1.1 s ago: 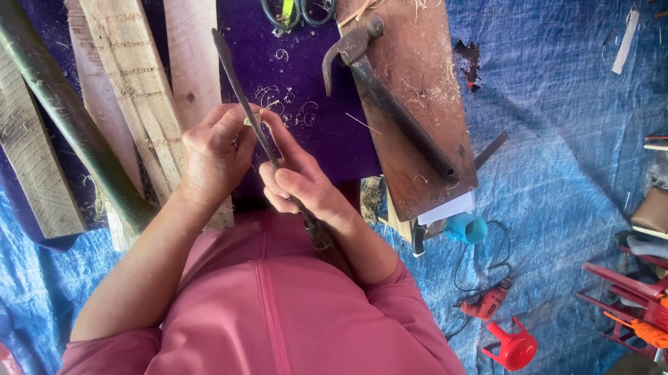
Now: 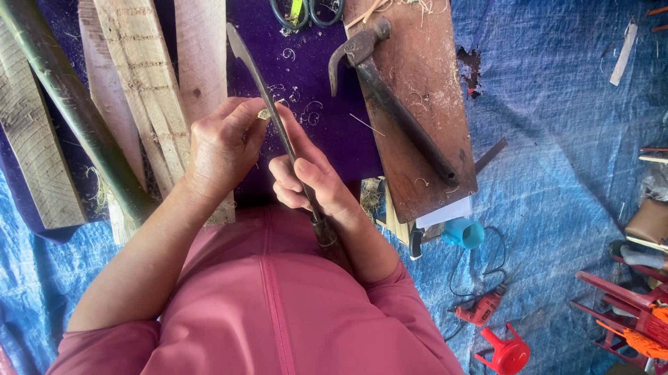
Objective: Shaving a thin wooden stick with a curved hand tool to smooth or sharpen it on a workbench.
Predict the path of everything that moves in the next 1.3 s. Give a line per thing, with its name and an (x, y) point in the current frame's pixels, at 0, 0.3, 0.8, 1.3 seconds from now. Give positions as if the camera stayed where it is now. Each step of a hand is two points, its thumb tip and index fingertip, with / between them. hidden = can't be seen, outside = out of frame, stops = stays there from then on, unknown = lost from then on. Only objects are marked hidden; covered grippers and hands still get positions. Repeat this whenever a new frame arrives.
long curved knife: (286, 142) (290, 137) (291, 131) (260, 139)
thin wooden stick: (263, 115) (268, 109) (271, 109) (234, 116)
left hand: (262, 114)/(269, 111) (266, 110)/(271, 106) (271, 110)/(274, 105) (230, 114)/(240, 101)
right hand: (299, 165)/(275, 105) (304, 160)/(280, 100) (310, 162)/(285, 103) (279, 178)/(253, 104)

